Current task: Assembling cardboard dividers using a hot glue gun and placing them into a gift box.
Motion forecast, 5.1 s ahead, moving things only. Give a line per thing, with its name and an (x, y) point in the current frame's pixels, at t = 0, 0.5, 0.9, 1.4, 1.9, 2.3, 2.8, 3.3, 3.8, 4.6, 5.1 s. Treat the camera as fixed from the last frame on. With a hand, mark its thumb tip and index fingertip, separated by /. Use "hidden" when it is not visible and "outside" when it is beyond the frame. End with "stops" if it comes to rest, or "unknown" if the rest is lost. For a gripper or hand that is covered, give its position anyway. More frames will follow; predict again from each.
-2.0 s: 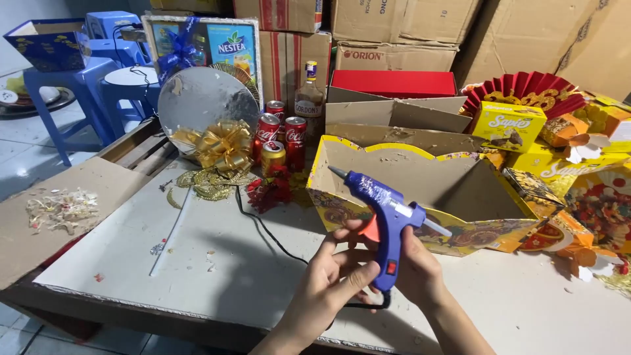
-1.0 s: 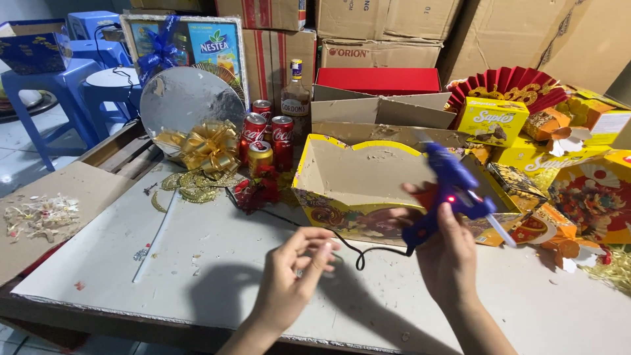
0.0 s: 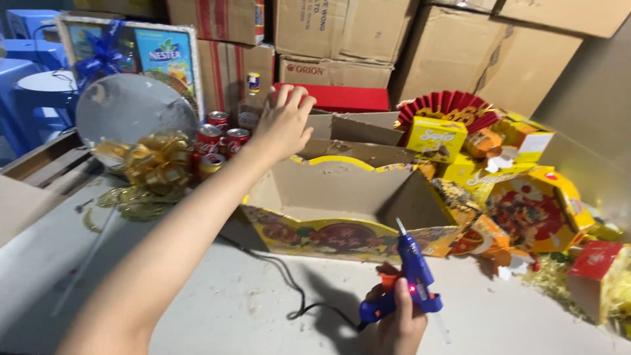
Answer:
blue hot glue gun: (413, 278) (401, 282) (398, 281) (419, 286) (410, 296) (387, 312) stops
cross-shaped cardboard divider: (333, 124) (331, 124) (338, 94) (297, 99) (289, 222) (317, 242) (337, 236) (327, 246) (325, 247) (315, 242) (316, 247)
left hand: (311, 131)/(311, 104) (328, 122)/(327, 117) (335, 83)/(335, 78) (267, 80)/(258, 70) (263, 214)/(258, 199) (288, 231)/(286, 213) (311, 224)/(333, 190) (312, 209)/(284, 224) (313, 207)/(288, 226) (298, 203)/(276, 226) (302, 212)/(272, 229)
right hand: (402, 281)/(388, 271) (388, 282)/(382, 273) (386, 284)/(374, 275) (419, 293)/(400, 288) (411, 303)/(403, 294) (401, 300)/(398, 258) (364, 199)/(373, 205) (371, 205)/(369, 225) (369, 214)/(375, 231) (345, 255)/(352, 237) (350, 242)/(362, 253)

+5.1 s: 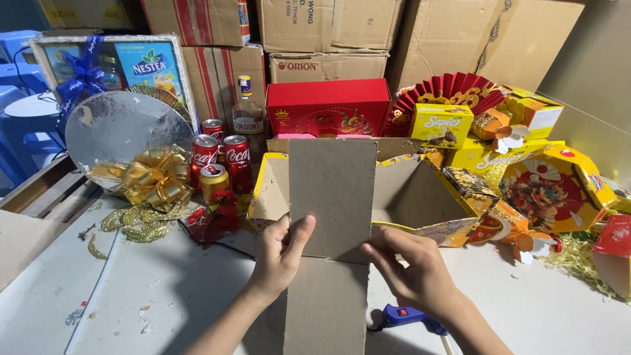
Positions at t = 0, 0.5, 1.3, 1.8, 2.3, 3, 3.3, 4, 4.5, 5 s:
cross-shaped cardboard divider: (329, 258) (317, 255) (322, 278) (318, 250) (321, 257) (313, 258) (314, 260) (323, 260) (348, 254) (385, 231)
left hand: (310, 222)/(280, 242) (300, 209)/(280, 236) (319, 228)/(287, 241) (295, 211)/(273, 237) (300, 215)/(276, 238) (303, 211)/(323, 229) (296, 212)/(319, 211) (295, 211)/(309, 226) (335, 244)/(320, 269) (290, 239)/(216, 183)
right hand: (365, 250)/(378, 261) (405, 276)/(379, 271) (378, 259)/(394, 283) (353, 266)/(367, 270) (354, 256)/(375, 278) (405, 262)/(404, 294) (365, 278)/(366, 294) (406, 259)/(403, 286) (359, 267)/(359, 250) (436, 223)/(451, 268)

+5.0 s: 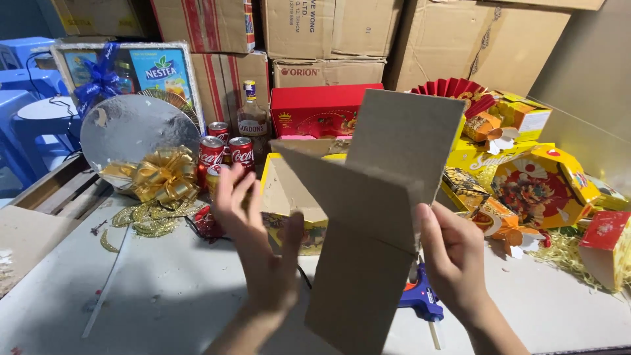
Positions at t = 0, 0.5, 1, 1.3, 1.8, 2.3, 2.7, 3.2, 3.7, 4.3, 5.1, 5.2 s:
cross-shaped cardboard divider: (377, 217) (330, 239) (319, 231) (322, 231) (326, 248) (326, 260) (324, 255) (330, 255) (322, 243) (314, 248) (328, 248) (326, 244)
left hand: (292, 216)/(227, 171) (308, 210)/(314, 216) (299, 203)/(278, 223) (302, 207)/(273, 225) (314, 215)/(286, 233) (323, 223)/(295, 234) (315, 217)/(286, 233) (323, 222)/(289, 235) (306, 210)/(279, 230) (306, 207)/(315, 212) (315, 217)/(285, 235) (309, 214)/(284, 237)
right hand: (422, 209)/(435, 248) (367, 209)/(370, 236) (378, 212)/(379, 237) (347, 288)/(354, 288) (359, 223)/(381, 240) (382, 230)/(387, 262) (381, 225)/(368, 223) (378, 222)/(397, 245) (355, 234)/(362, 234) (382, 259)/(386, 279) (365, 231)/(385, 259) (370, 225)/(383, 252)

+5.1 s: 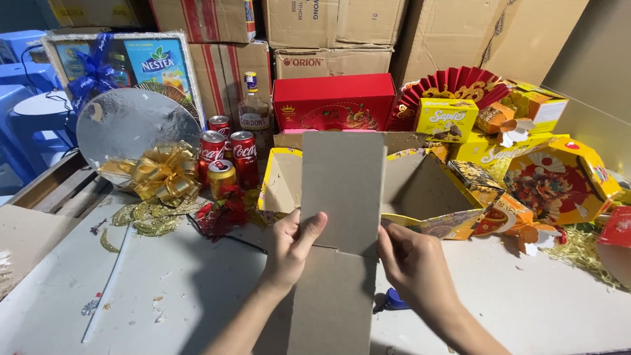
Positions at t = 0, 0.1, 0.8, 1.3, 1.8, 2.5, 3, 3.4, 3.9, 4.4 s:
cross-shaped cardboard divider: (338, 250) (336, 247) (332, 244) (329, 261) (327, 256) (330, 275) (317, 251) (307, 233) (323, 255) (333, 263)
left hand: (323, 217)/(292, 237) (318, 214)/(291, 239) (315, 211)/(289, 237) (324, 217)/(336, 230) (315, 212)/(332, 214) (342, 236)/(354, 248) (326, 222)/(345, 234) (312, 216)/(310, 231) (334, 224)/(343, 238) (330, 224)/(350, 232)
right hand: (378, 232)/(400, 262) (384, 226)/(398, 256) (361, 244)/(386, 264) (385, 282)/(395, 314) (354, 260)/(369, 284) (356, 288)/(362, 318) outside (367, 336)/(357, 332) (349, 251)/(352, 250) (371, 253)/(376, 257)

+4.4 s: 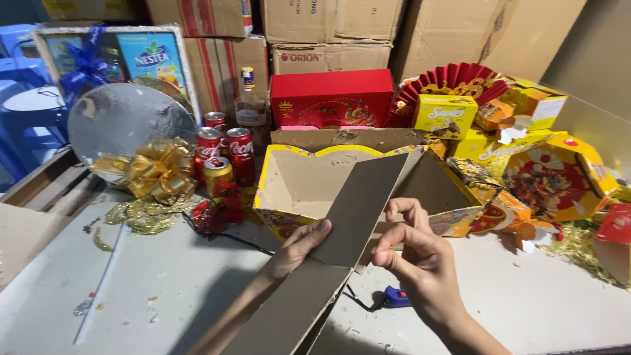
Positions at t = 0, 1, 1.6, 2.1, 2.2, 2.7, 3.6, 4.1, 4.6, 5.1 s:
blue hot glue gun: (398, 297) (398, 297) (398, 297) (398, 297) (437, 320) (428, 314) (478, 270) (407, 184) (412, 166) (377, 205)
cross-shaped cardboard divider: (333, 262) (362, 240) (316, 203) (242, 174) (246, 177) (242, 178) (257, 185) (234, 177) (242, 187) (267, 192)
left hand: (330, 222)/(351, 230) (313, 239)/(330, 238) (282, 202)/(292, 199) (235, 175)/(249, 177) (240, 175)/(252, 190) (227, 178)/(244, 200) (241, 192)/(258, 193) (235, 192)/(240, 189) (235, 194)/(250, 183) (256, 200)/(261, 199)
right hand: (372, 252)/(377, 256) (413, 284)/(393, 265) (486, 231)/(470, 209) (429, 317)/(426, 312) (427, 302)/(426, 287) (421, 296)/(443, 308) (469, 271)/(456, 269) (400, 198)/(390, 175) (410, 178)/(390, 161) (386, 216)/(365, 212)

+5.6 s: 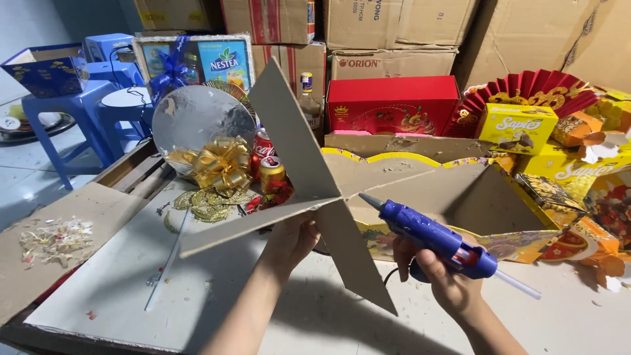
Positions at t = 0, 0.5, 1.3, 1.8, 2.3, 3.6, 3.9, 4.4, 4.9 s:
blue hot glue gun: (434, 240) (431, 240) (426, 241) (427, 241) (427, 241) (470, 194) (472, 192) (494, 200) (489, 202)
cross-shaped cardboard divider: (327, 200) (327, 201) (329, 203) (330, 203) (330, 203) (308, 186) (311, 186) (309, 185) (319, 193)
left hand: (320, 206)/(318, 184) (315, 205)/(316, 185) (315, 205)/(318, 186) (318, 207)/(319, 185) (316, 206)/(318, 185) (297, 200)/(291, 205) (296, 197)/(293, 202) (296, 197)/(291, 201) (300, 199)/(308, 192)
right hand: (422, 254)/(400, 236) (418, 251)/(399, 244) (414, 254)/(413, 273) (413, 254)/(413, 277) (413, 253)/(415, 275) (562, 190)/(479, 162) (629, 204)/(469, 145) (625, 192)/(471, 161) (619, 195)/(484, 171)

